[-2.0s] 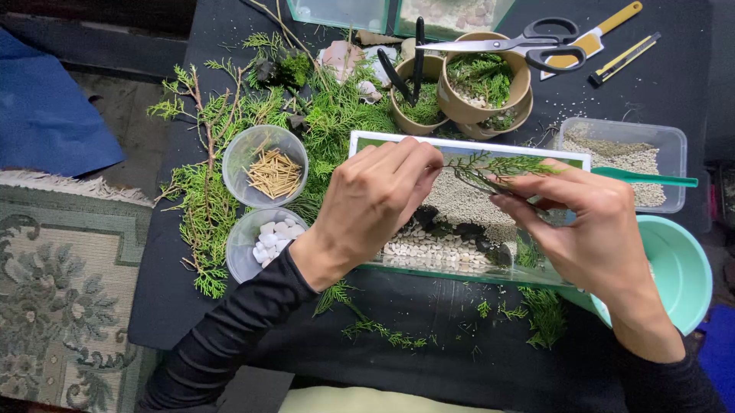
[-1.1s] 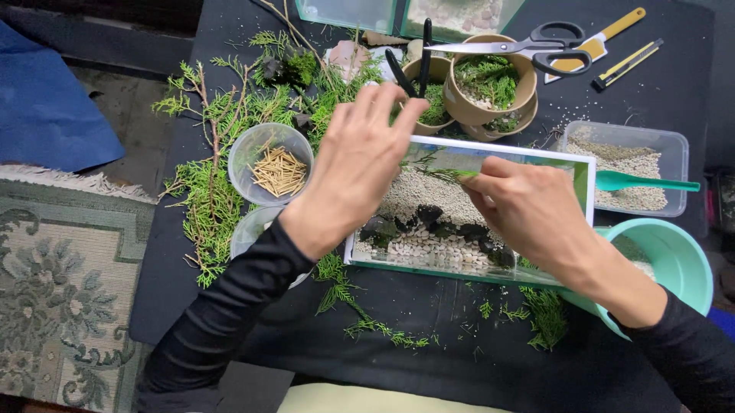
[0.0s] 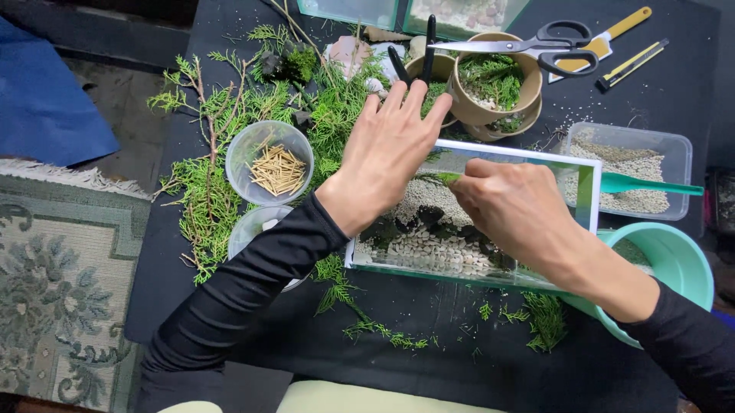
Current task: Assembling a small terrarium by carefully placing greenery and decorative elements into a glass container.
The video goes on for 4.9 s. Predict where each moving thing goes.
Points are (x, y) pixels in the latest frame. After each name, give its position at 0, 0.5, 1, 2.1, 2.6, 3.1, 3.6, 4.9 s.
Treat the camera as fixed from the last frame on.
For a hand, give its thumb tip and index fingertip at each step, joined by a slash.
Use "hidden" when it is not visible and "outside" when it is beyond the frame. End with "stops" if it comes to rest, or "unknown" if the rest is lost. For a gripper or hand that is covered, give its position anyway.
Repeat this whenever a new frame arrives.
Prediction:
left hand: (379, 151)/(439, 95) (382, 152)/(438, 97) (382, 155)/(439, 96) (381, 154)/(437, 98) (382, 154)/(435, 106) (382, 149)/(434, 114) stops
right hand: (455, 184)/(469, 194) (459, 178)/(473, 193) (460, 183)/(466, 193) (467, 191)/(465, 195) (457, 178)/(468, 195) (462, 185)/(456, 190) (466, 185)/(454, 187) (456, 187)/(450, 194)

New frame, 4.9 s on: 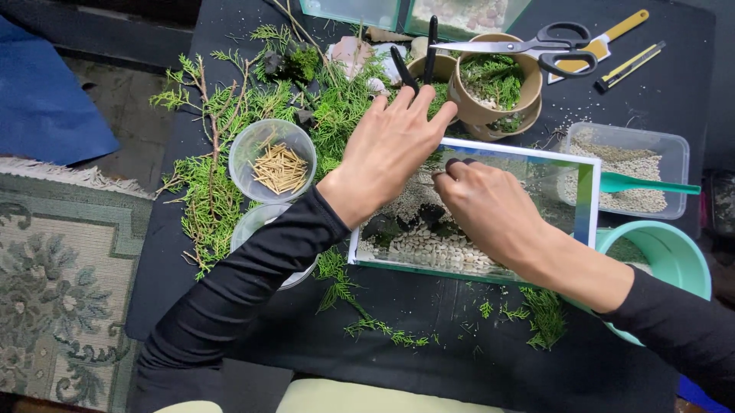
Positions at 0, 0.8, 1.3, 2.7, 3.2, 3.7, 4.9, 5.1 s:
left hand: (390, 146)/(438, 112) (397, 140)/(448, 101) (425, 128)/(510, 95) (443, 165)/(479, 91) (443, 156)/(476, 88) (438, 153)/(470, 93) (414, 133)/(501, 89) (410, 131)/(501, 88)
right hand: (457, 185)/(452, 192) (489, 196)/(483, 187) (510, 228)/(491, 211) (485, 193)/(469, 191) (485, 183)/(480, 192) (467, 183)/(479, 195) (471, 174)/(466, 180) (472, 174)/(469, 186)

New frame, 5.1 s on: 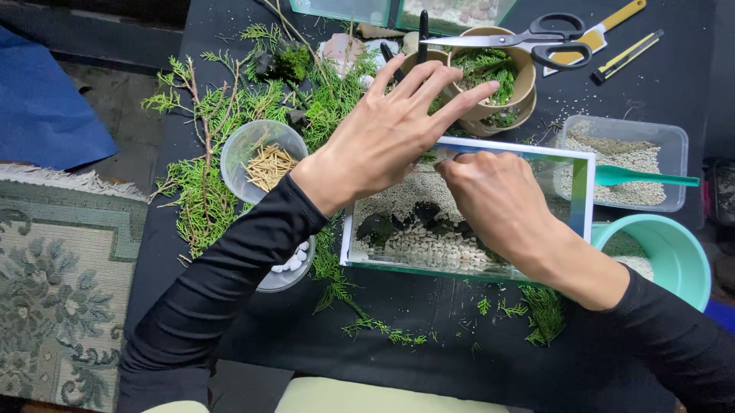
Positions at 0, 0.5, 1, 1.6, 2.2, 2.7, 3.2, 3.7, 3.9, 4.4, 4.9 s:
curved metal tweezers: hidden hidden hidden hidden hidden (464, 187) (500, 201) (482, 197) (482, 197) (480, 197) (512, 195)
left hand: (401, 128)/(490, 82) (399, 124)/(489, 82) (408, 129)/(492, 84) (404, 129)/(489, 86) (409, 131)/(488, 89) (433, 175)/(495, 85) (249, 118)/(228, 58) (212, 206)/(189, 198) (211, 196)/(193, 195) (188, 190)/(183, 164) (226, 132)/(228, 108)
right hand: (466, 170)/(463, 182) (457, 171)/(462, 190) (460, 170)/(459, 185) (452, 179)/(448, 186) (471, 177)/(464, 187) (481, 187)/(486, 195) (510, 223)/(507, 198) (496, 218)/(496, 195) (496, 217)/(497, 196) (494, 219)/(495, 196) (517, 215)/(522, 166)

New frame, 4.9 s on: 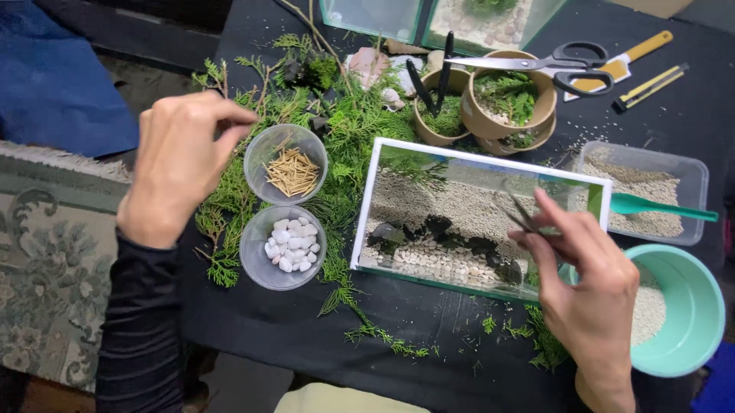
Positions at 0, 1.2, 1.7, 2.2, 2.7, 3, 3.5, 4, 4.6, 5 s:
curved metal tweezers: (524, 218) (620, 209) (558, 199) (552, 214) (543, 219) (536, 214) (504, 222) hidden hidden hidden
brown-stemmed cypress sprig: hidden (532, 144) (490, 179) (500, 197) (508, 198) (505, 201) (471, 211) (449, 203) stops
left hand: (251, 136)/(255, 114) (494, 195)/(458, 180) (470, 202)/(467, 192) (438, 189)/(456, 190) (459, 196)/(454, 194) (461, 197)/(454, 192) (429, 215)/(417, 202) (408, 212)/(387, 220) stops
right hand: (528, 238)/(536, 190) (538, 198)/(595, 224) (485, 222)/(530, 234) (549, 231)/(536, 199) (538, 230)/(537, 211) (537, 223)/(540, 211) (510, 227)/(502, 221) (486, 217)/(496, 222) (493, 223)/(480, 212) (498, 216)/(480, 204)

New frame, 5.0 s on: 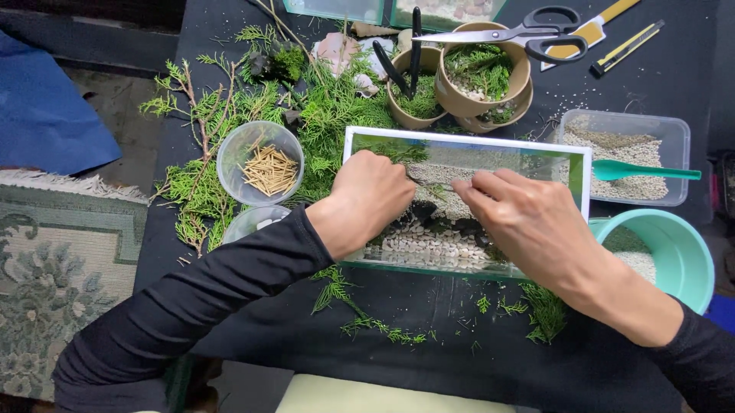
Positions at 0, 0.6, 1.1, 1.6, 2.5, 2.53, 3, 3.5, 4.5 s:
brown-stemmed cypress sprig: (434, 189) (432, 173) (433, 173) (433, 169) (428, 164) (428, 164) (425, 160) (421, 158) (420, 156)
left hand: (390, 196)/(370, 210) (391, 198)/(368, 209) (389, 199)/(368, 210) (392, 195)/(371, 208) (395, 183)/(383, 197) (396, 183)/(384, 197) (399, 184)/(388, 197) (387, 183)/(385, 189) (390, 183)/(385, 191)
right hand: (483, 193)/(464, 182) (477, 180)/(473, 181) (479, 183)/(475, 182) (475, 180)/(479, 184) (472, 179)/(468, 181) (472, 180)/(467, 181) (466, 179)/(466, 176) (467, 181)/(464, 186) (459, 177)/(459, 182)

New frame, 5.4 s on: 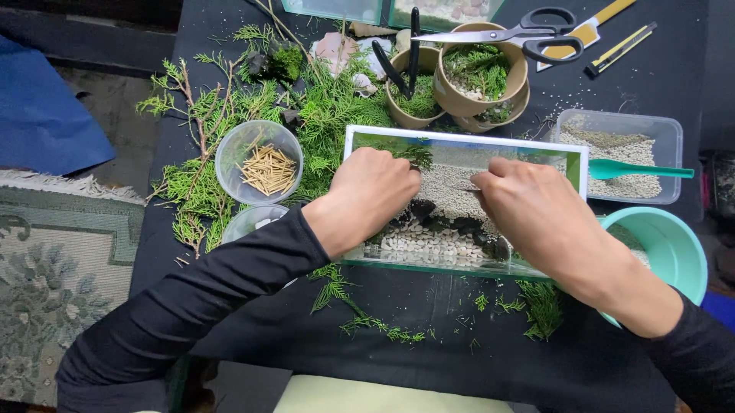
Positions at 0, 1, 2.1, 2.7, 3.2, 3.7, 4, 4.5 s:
left hand: (387, 183)/(385, 189) (433, 134)/(503, 93) (449, 128)/(505, 90) (441, 129)/(504, 92) (433, 152)/(452, 36) (199, 190)/(181, 186) (232, 217)/(211, 221) (202, 212)/(187, 217)
right hand: (490, 188)/(492, 198) (481, 175)/(471, 182) (466, 179)/(451, 179) (482, 178)/(479, 187) (487, 220)/(481, 195) (489, 200)/(487, 183) stops

